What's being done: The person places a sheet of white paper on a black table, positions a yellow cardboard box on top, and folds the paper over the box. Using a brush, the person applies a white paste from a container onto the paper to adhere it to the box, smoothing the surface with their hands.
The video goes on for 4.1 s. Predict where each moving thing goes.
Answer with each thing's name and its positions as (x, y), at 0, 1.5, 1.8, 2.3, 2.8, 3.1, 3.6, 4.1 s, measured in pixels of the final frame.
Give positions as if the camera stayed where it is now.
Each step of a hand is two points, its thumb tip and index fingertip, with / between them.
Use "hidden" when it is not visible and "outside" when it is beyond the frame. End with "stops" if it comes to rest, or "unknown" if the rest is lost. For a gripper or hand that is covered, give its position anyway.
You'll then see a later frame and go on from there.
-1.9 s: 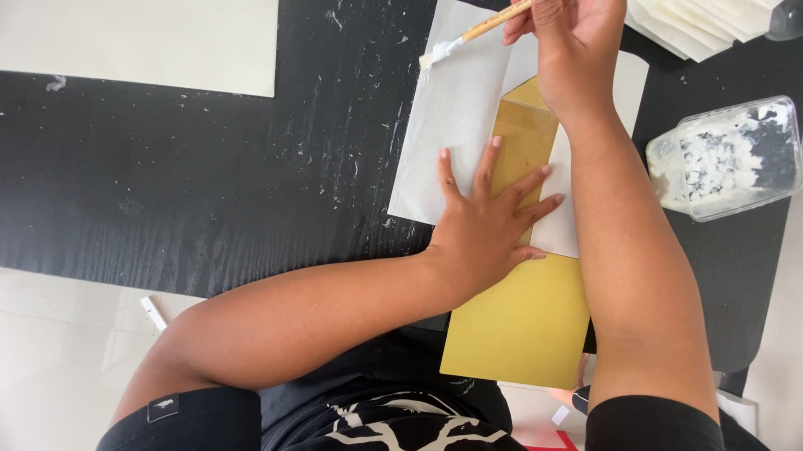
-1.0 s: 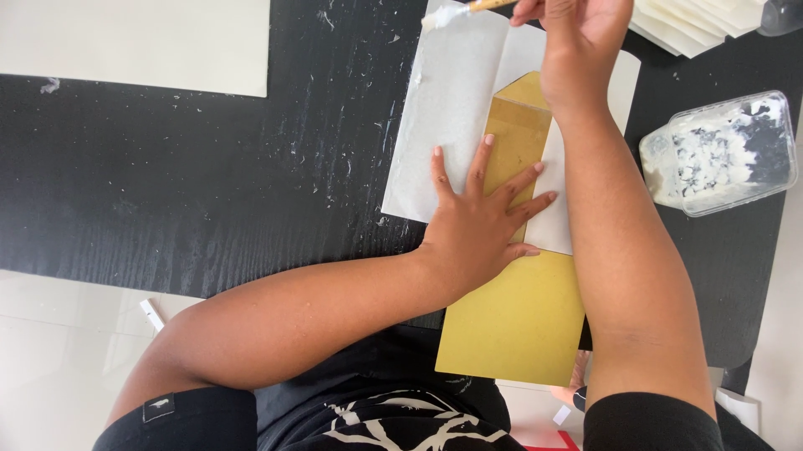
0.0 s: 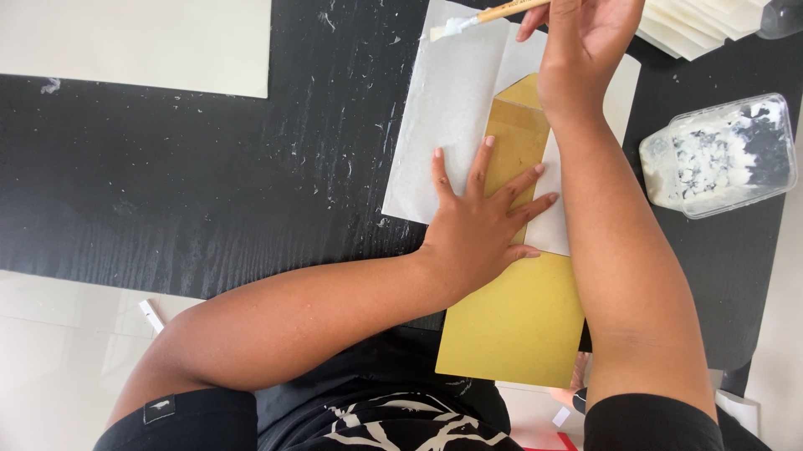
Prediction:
wooden paste brush: (512, 8) hidden (481, 2) (501, 20) outside (598, 7) (605, 26) (610, 43)
right hand: outside outside outside outside outside (538, 9)/(554, 14) (522, 35)/(542, 38) (529, 53)/(547, 58)

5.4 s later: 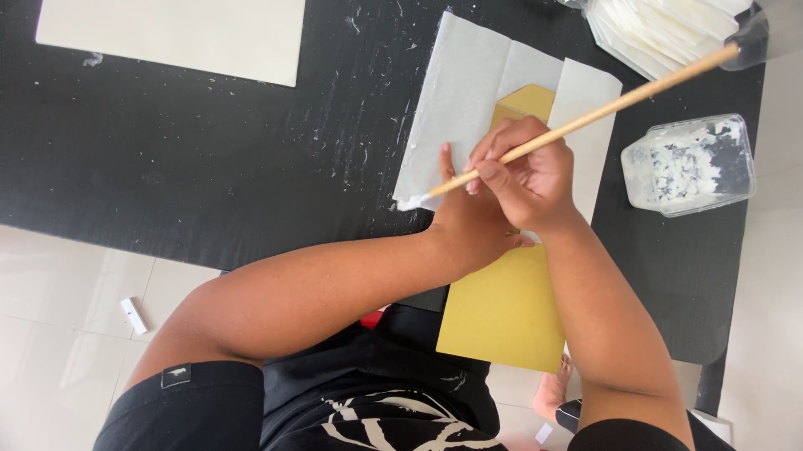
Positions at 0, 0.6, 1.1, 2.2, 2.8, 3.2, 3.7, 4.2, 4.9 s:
wooden paste brush: (571, 127) (601, 127) (596, 108) (774, 189) (792, 202) stops
white paper sheet: (481, 110) (481, 110) (481, 110) (481, 110) (481, 110) (481, 110) (455, 125) (467, 129) (487, 141)
left hand: (535, 241)/(516, 197) (530, 242)/(516, 199) (533, 242)/(532, 197) (533, 246)/(550, 195) (527, 244)/(548, 194) (532, 240)/(550, 191) (497, 53)/(473, 30) (465, 59)/(433, 29) (457, 205)/(422, 135)
right hand: (482, 155)/(493, 157) (511, 133)/(518, 134) (516, 141)/(524, 142) (801, 182)/(764, 181) (798, 168)/outside (568, 127)/(582, 86) stops

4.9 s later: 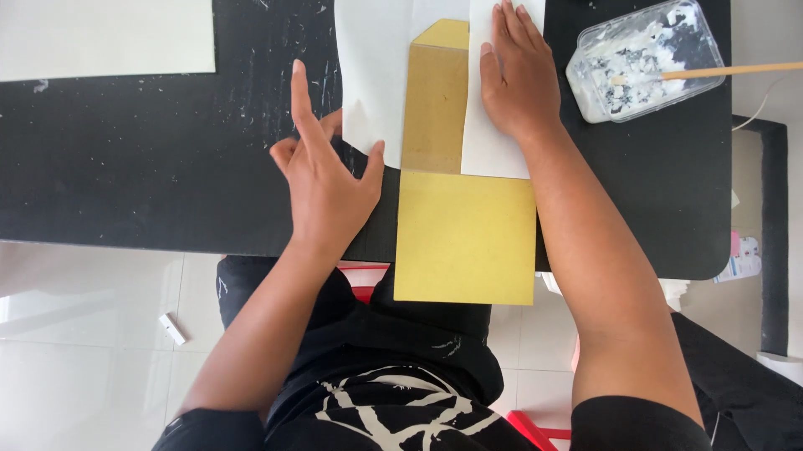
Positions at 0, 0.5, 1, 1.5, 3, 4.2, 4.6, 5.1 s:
white paper sheet: (394, 78) (475, 81) (474, 83) (473, 84) (477, 60) stops
left hand: (377, 147)/(298, 74) (397, 133)/(347, 68) (455, 162)/(454, 89) (450, 178)/(466, 154) (456, 140)/(442, 131) (479, 33)/outside (479, 142)/(487, 87) (484, 36)/outside
right hand: (489, 47)/(496, 6) (493, 56)/(497, 3) (508, 64)/(496, 2) (507, 63)/(496, 2) (506, 59)/(494, 5) (506, 52)/(508, 6) (511, 65)/(500, 15) (517, 66)/(499, 14)

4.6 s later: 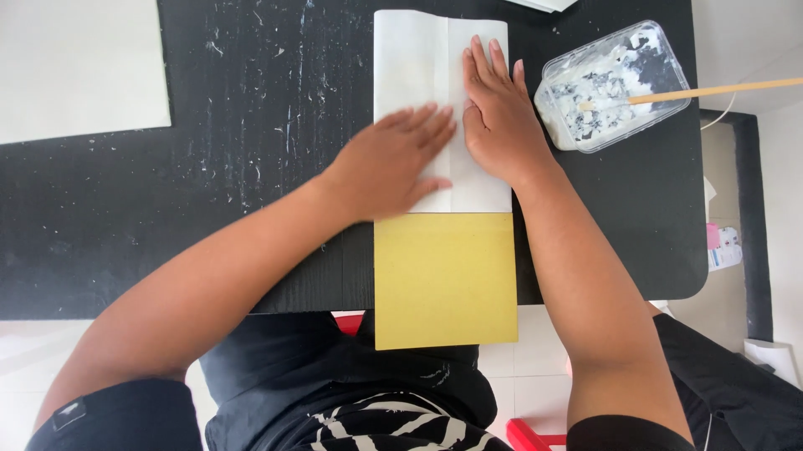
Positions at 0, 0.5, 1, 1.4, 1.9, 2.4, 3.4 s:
left hand: (452, 182)/(456, 124) (450, 71)/(448, 29) (446, 269)/(452, 198) (443, 233)/(441, 163) (437, 219)/(443, 163) (437, 228)/(444, 161) (419, 224)/(422, 138)
right hand: (479, 101)/(464, 51) (484, 102)/(462, 50) (484, 103)/(463, 51) (484, 105)/(462, 53) (477, 103)/(462, 53) (476, 100)/(463, 52) (439, 111)/(447, 52)

